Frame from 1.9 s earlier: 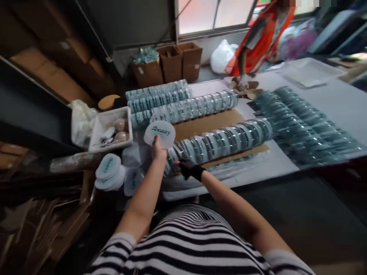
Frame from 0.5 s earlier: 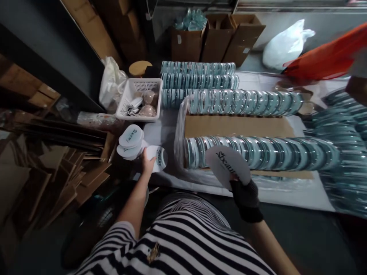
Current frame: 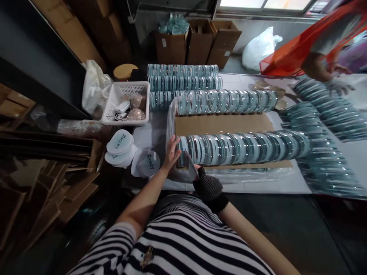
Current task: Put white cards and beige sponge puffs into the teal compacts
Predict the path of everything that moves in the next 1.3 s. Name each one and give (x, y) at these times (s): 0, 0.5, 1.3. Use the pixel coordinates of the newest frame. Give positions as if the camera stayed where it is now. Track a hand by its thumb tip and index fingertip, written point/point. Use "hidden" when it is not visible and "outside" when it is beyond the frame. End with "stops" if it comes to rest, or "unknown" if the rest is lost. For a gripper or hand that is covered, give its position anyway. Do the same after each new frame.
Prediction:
white printed card: (190, 167) (189, 155) hidden
right hand: (197, 180)/(194, 167) (192, 163)/(193, 162) (184, 155)/(183, 164)

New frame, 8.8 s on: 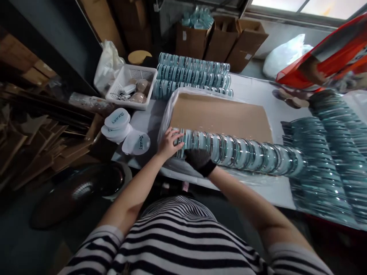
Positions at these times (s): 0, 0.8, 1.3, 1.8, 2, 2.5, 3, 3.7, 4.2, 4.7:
long row of teal compacts: (236, 152) (234, 151) (233, 153) (233, 152) (232, 152) (232, 152) (233, 152) (230, 151) (225, 152) (225, 151)
left hand: (184, 142)/(183, 135) (198, 148)/(200, 137) (197, 147)/(198, 137) (209, 149)/(211, 137) (208, 148)/(210, 136) (211, 150)/(212, 138) (220, 151)/(223, 139) (234, 155)/(235, 141) (235, 156)/(238, 143) (234, 156)/(234, 143)
right hand: (185, 152)/(185, 150) (198, 134)/(199, 133) (198, 163)/(196, 163) (212, 136)/(212, 133) (211, 135)/(209, 132) (212, 163)/(210, 163) unknown

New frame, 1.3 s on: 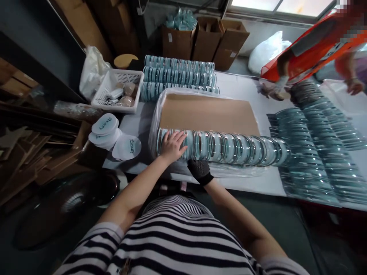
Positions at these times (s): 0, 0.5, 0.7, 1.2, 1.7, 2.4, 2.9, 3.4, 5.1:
left hand: (186, 146)/(187, 136) (198, 147)/(199, 135) (197, 146)/(199, 134) (200, 147)/(200, 135) (209, 148)/(211, 136) (222, 150)/(222, 137) (224, 151)/(225, 138) (222, 151)/(222, 139) (235, 154)/(236, 142)
right hand: (189, 162)/(188, 162) (200, 134)/(200, 131) (199, 133)/(198, 131) (203, 161)/(201, 160) unknown

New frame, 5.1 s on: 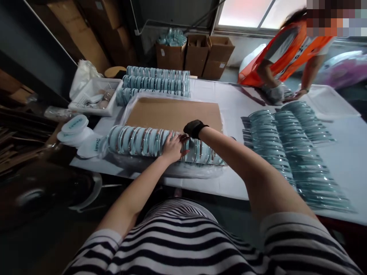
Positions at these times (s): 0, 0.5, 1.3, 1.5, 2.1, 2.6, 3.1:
left hand: (187, 150)/(189, 139) (188, 149)/(190, 140) (200, 152)/(201, 140) (200, 151)/(202, 140) (199, 151)/(201, 140) (212, 153)/(214, 140) (212, 154)/(214, 141)

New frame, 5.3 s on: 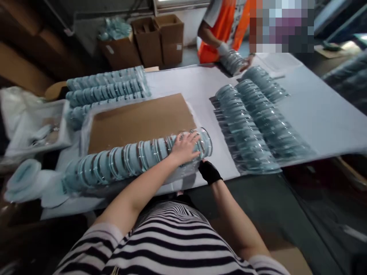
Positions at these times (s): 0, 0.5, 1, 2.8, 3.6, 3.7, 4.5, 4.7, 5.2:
long row of teal compacts: (139, 158) (146, 155) (133, 159) stops
stack of white printed cards: (56, 189) (56, 189) (64, 184) (175, 144) (201, 120) (202, 121) (195, 123) (194, 129) (183, 122)
white printed card: hidden hidden hidden (204, 145) (210, 148) (209, 146) hidden hidden hidden
white printed card: hidden hidden hidden hidden hidden hidden (205, 124) (224, 127) (200, 153)
left hand: (201, 151)/(202, 136) (92, 173)/(94, 162) (62, 195)/(66, 183) (177, 146)/(175, 142) (197, 123)/(198, 117) (198, 123)/(198, 117) (197, 130)/(198, 126) (193, 130)/(192, 125) (180, 124)/(179, 121)

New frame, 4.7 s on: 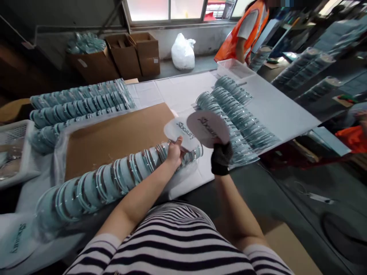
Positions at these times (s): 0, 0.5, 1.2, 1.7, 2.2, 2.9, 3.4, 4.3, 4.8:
stack of white printed cards: (181, 134) (169, 129) (171, 129) (172, 136) (154, 129) (157, 129) (161, 132) (150, 135) (149, 136)
white printed card: (208, 128) (190, 157) hidden hidden hidden hidden hidden hidden hidden
white printed card: hidden hidden hidden (181, 135) (185, 170) (175, 161) hidden hidden hidden
white printed card: hidden hidden hidden hidden hidden hidden hidden (169, 172) (166, 163)
left hand: (180, 135)/(179, 131) (166, 131)/(165, 128) (168, 132)/(166, 129) (174, 140)/(171, 135) (153, 130)/(152, 128) (155, 132)/(153, 130) (160, 135)/(159, 134) (146, 136)/(147, 133) (146, 137)/(146, 134)
right hand: (215, 141)/(214, 139) (195, 162)/(196, 161) (185, 159)/(183, 161) (187, 140)/(190, 130) (194, 173)/(196, 169) (175, 165)/(173, 166) (181, 146)/(184, 141) (174, 180)/(174, 171) (167, 167)/(170, 169)

